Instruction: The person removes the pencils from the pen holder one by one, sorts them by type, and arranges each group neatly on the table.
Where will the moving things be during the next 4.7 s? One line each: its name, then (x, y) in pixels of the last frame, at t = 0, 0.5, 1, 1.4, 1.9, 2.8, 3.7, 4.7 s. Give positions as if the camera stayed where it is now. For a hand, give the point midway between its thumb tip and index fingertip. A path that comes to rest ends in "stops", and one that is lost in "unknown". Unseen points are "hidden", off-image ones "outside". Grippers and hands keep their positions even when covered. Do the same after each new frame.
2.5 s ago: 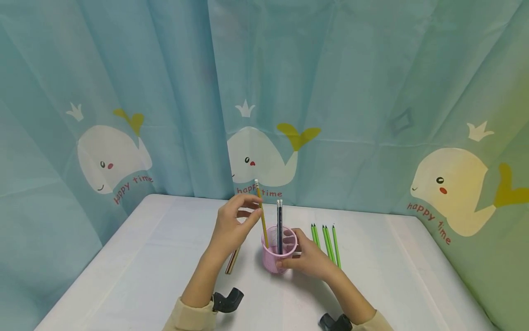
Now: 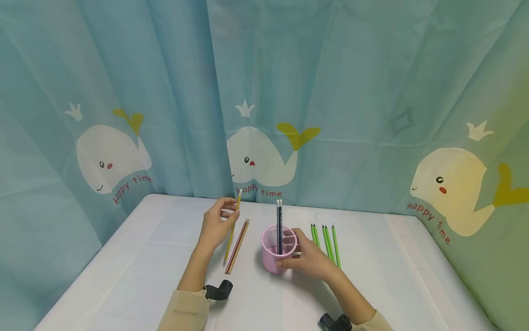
yellow pencil: (232, 228) (231, 233) (230, 237) (230, 240) (230, 243) stops
left hand: (237, 207) (237, 212) (236, 216) (237, 220) (236, 224) (241, 214) (270, 221) (280, 229)

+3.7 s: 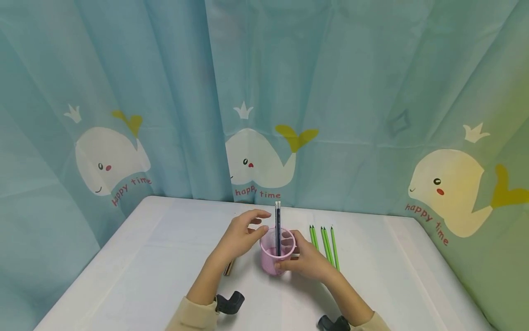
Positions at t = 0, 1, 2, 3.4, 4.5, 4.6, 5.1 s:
dark pencil with white eraser: (277, 232) (277, 231) (276, 231) (262, 215) (242, 214) (241, 214) (232, 219)
left hand: (268, 223) (279, 230) (278, 230) (262, 209) (244, 201) (243, 201) (236, 204)

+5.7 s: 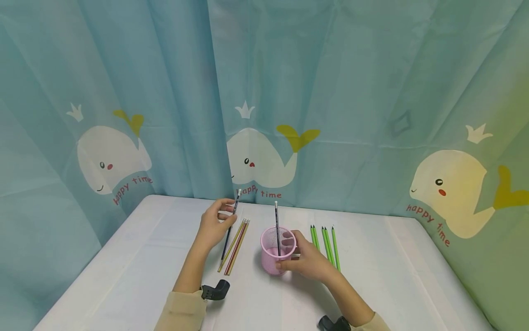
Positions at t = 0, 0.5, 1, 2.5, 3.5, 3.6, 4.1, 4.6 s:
dark pencil with white eraser: (230, 226) (228, 232) (227, 238) (228, 243) stops
left hand: (235, 210) (234, 215) (233, 222) (235, 222) (272, 222) (275, 223) (282, 230) (282, 231)

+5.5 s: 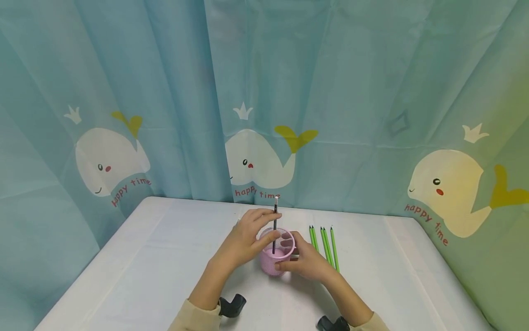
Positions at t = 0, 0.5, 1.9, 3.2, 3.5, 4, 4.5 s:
dark pencil with white eraser: (274, 227) (271, 221) (255, 214) (232, 215) (229, 219) (225, 226) (221, 236)
left hand: (280, 227) (275, 220) (258, 207) (235, 204) (232, 204) (229, 209) (229, 221)

